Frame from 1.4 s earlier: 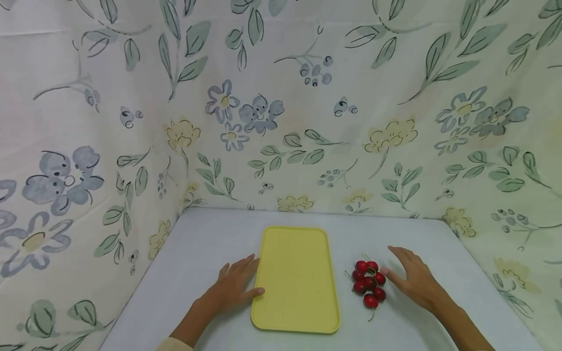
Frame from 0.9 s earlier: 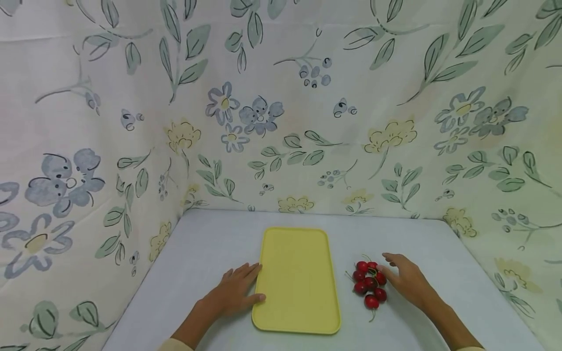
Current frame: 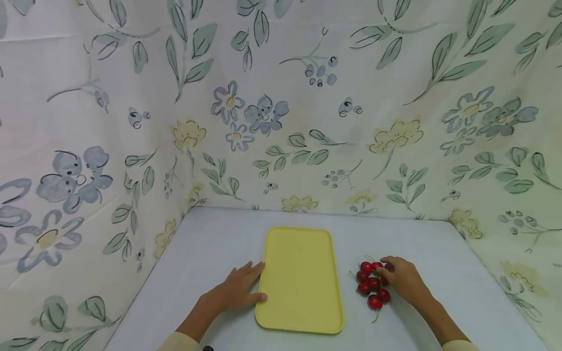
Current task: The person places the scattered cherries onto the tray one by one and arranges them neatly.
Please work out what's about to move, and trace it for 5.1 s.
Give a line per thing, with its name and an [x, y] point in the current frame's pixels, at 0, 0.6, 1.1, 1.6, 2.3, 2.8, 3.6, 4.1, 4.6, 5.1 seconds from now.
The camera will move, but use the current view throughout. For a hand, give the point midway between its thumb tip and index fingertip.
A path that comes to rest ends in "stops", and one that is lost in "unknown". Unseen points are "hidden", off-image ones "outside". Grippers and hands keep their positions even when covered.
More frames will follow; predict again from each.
red cherry: [378, 267] [378, 266] [380, 264] [379, 262] [360, 263] [344, 270] [321, 287] [309, 294] [299, 303] [290, 309]
right hand: [379, 270] [379, 272] [381, 269] [380, 266] [361, 267] [344, 275] [319, 291] [308, 299] [297, 308] [288, 314]

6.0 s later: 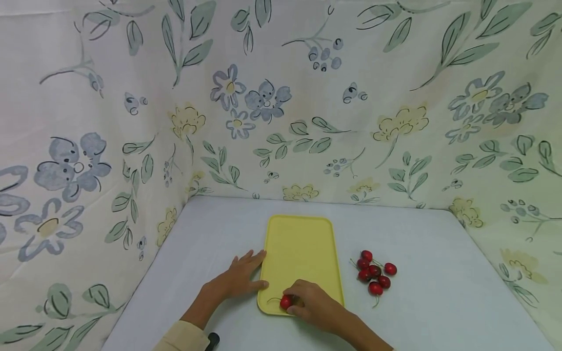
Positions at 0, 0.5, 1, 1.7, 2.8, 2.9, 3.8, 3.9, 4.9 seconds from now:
right hand: [284, 306] [283, 305] [295, 292] [327, 278] [378, 264] [381, 264] [388, 263] [388, 263] [389, 270]

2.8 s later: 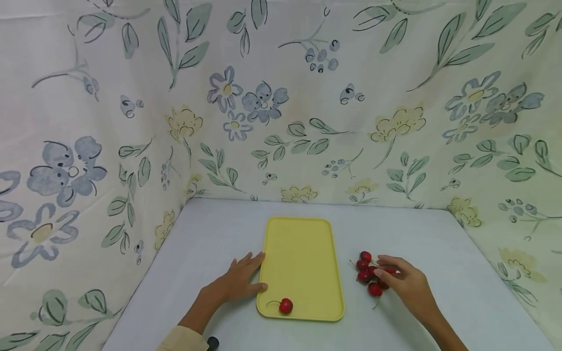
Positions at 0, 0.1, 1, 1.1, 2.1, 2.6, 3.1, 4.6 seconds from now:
red cherry: [389, 270] [389, 270] [389, 270] [389, 270] [389, 269] [391, 269] [391, 264] [357, 260]
right hand: [377, 265] [381, 265] [387, 264] [387, 264] [388, 271] [390, 270] [390, 264] [355, 260]

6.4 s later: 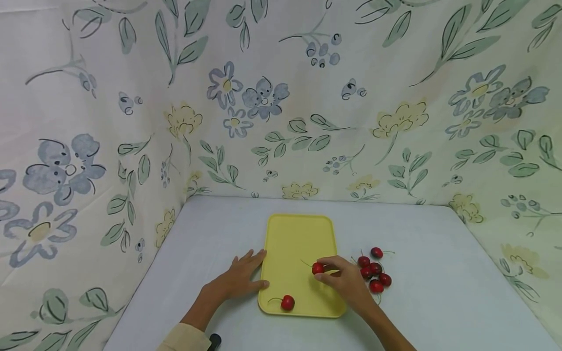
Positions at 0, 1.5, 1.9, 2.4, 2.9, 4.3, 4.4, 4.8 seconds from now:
red cherry: [318, 268] [292, 283] stops
right hand: [315, 271] [288, 286] [287, 287] [287, 287] [290, 286] [326, 276] [329, 276] [343, 275]

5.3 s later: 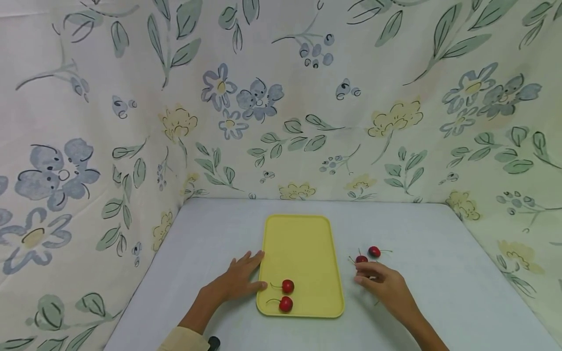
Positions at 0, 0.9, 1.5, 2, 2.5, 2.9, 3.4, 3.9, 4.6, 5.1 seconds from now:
red cherry: [374, 285] [374, 285] [372, 289] [370, 292] [371, 294] [372, 294] [371, 291] [366, 285] [348, 275] [336, 272]
right hand: [355, 274] [371, 278] [374, 286] [372, 292] [371, 298] [369, 298] [369, 295] [363, 290] [346, 278] [333, 275]

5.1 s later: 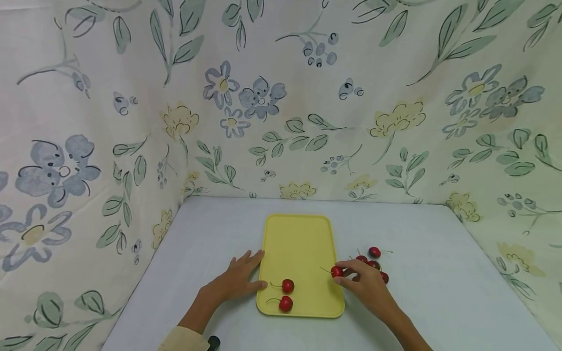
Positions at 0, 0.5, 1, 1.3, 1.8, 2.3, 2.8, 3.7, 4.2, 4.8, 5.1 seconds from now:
red cherry: [337, 272] [326, 270] [317, 270] [313, 269] [305, 270] [297, 270] [291, 269] stops
right hand: [334, 275] [323, 273] [313, 273] [309, 272] [301, 272] [293, 273] [287, 271] [285, 271] [286, 271] [298, 269] [308, 269]

